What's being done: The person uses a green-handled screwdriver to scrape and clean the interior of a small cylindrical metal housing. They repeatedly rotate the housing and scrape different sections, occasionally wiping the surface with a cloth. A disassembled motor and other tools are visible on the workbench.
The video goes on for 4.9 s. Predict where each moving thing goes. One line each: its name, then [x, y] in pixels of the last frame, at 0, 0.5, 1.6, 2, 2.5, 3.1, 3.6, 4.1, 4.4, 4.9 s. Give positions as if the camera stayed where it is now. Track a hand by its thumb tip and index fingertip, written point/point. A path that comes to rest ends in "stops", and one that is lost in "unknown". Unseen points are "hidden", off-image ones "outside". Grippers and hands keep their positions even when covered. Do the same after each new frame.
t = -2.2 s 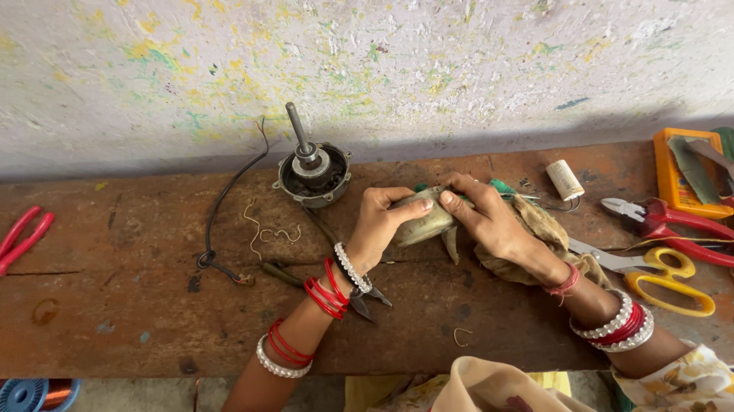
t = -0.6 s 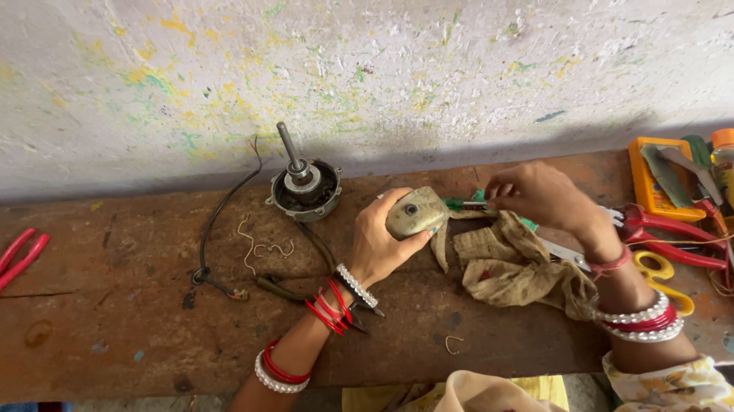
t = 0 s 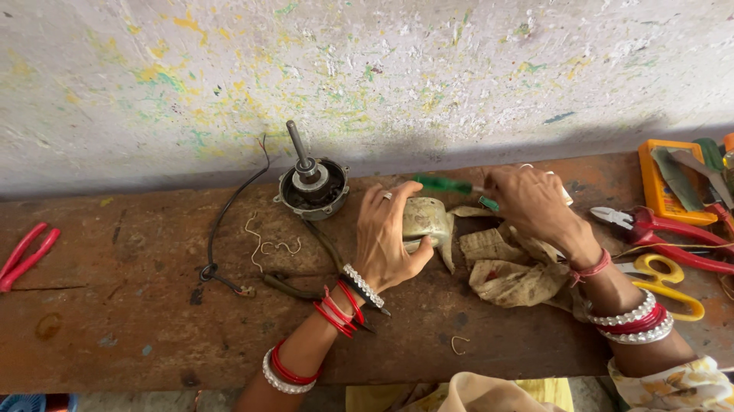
small cylindrical metal housing: [424, 220] [425, 205] [421, 214] [410, 206] [411, 205] [422, 211] stops
green-handled screwdriver: [468, 188] [551, 145] [503, 229] [492, 238] [497, 249] [506, 269] [512, 253] [516, 256] [516, 253] [520, 251]
left hand: [425, 238]/[415, 189] [438, 226]/[420, 178] [437, 240]/[424, 182] [442, 231]/[392, 178] [437, 236]/[404, 174] [442, 240]/[417, 178] stops
right hand: [494, 183]/[499, 192] [503, 153]/[505, 150] [449, 217]/[449, 207] [440, 222]/[446, 213] [450, 230]/[459, 226] [446, 223]/[456, 225] [449, 226]/[448, 222] [450, 225]/[449, 221] stops

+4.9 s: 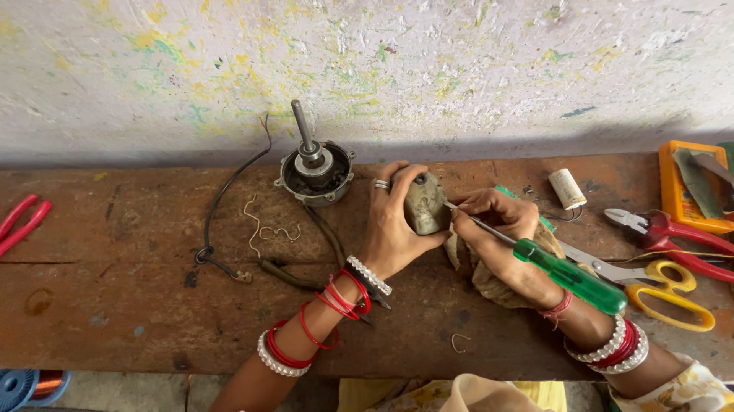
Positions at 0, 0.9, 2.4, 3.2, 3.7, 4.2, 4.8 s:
small cylindrical metal housing: [427, 203] [431, 211] [421, 201] [416, 200] [400, 216] [399, 217] [405, 180]
green-handled screwdriver: [531, 252] [532, 249] [526, 259] [511, 268] [520, 251] [502, 226] [536, 209]
left hand: [448, 235]/[424, 170] [448, 241]/[432, 177] [447, 228]/[413, 169] [440, 231]/[405, 165] [417, 198]/[408, 170] [395, 228]/[403, 181] [421, 203]/[390, 183]
right hand: [459, 218]/[462, 216] [460, 210]/[468, 214] [454, 223]/[457, 222] [450, 225]/[455, 216] [459, 204]/[462, 203] [451, 197]/[452, 193] [472, 183]/[471, 174]

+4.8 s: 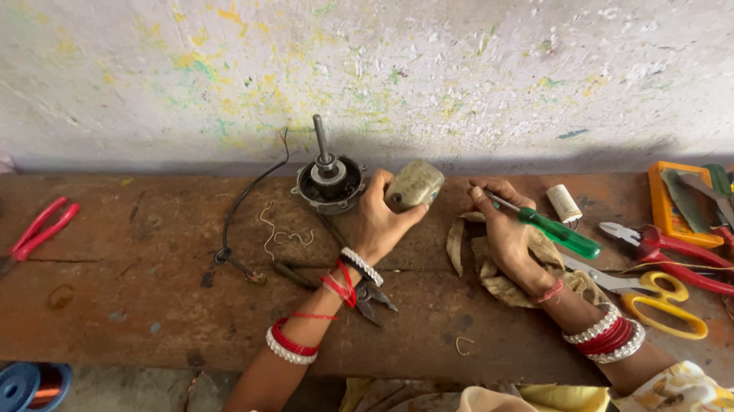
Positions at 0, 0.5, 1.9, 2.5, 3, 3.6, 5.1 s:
small cylindrical metal housing: [414, 187] [412, 191] [434, 209] [421, 207] [416, 206] [421, 202] [433, 212]
green-handled screwdriver: [534, 217] [528, 216] [528, 233] [527, 168] [499, 239] [499, 247] [488, 256]
left hand: [428, 208]/[400, 189] [434, 217]/[419, 193] [442, 231]/[436, 196] [412, 225]/[418, 180] [423, 223]/[405, 174] [440, 229]/[407, 172] [446, 246]/[424, 176]
right hand: [475, 193]/[474, 184] [471, 197]/[468, 194] [468, 200]/[467, 196] [463, 159]/[458, 178] [449, 194]/[454, 197] [450, 203]/[451, 201] [452, 201]/[440, 210]

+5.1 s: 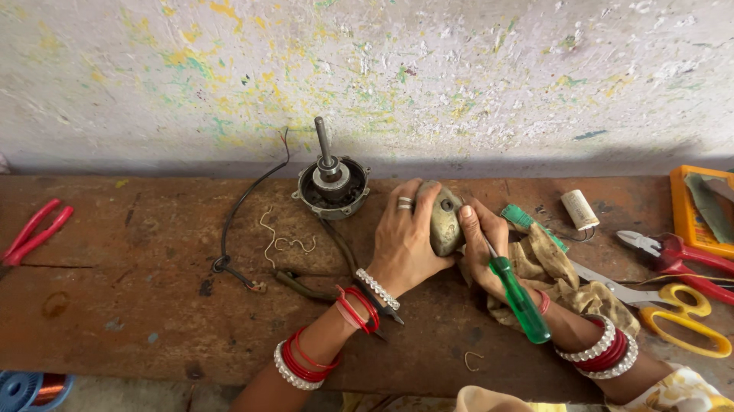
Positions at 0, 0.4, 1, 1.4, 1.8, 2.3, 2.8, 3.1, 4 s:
small cylindrical metal housing: [445, 221] [440, 214] [436, 209] [435, 206] [440, 208] [437, 210] [440, 207] stops
left hand: [457, 256]/[437, 183] [454, 252]/[421, 176] [445, 251]/[414, 174] [448, 248]/[414, 177] [396, 194]/[389, 165] [413, 192]/[408, 182] [437, 220]/[410, 171] [419, 198]/[401, 169] [448, 233]/[426, 175]
right hand: [465, 210]/[452, 217] [465, 212]/[454, 217] [462, 208]/[465, 227] [463, 205]/[464, 224] [469, 199]/[468, 220] [469, 202]/[468, 221] [471, 203]/[469, 222] [469, 206]/[471, 226] [467, 202]/[464, 220]

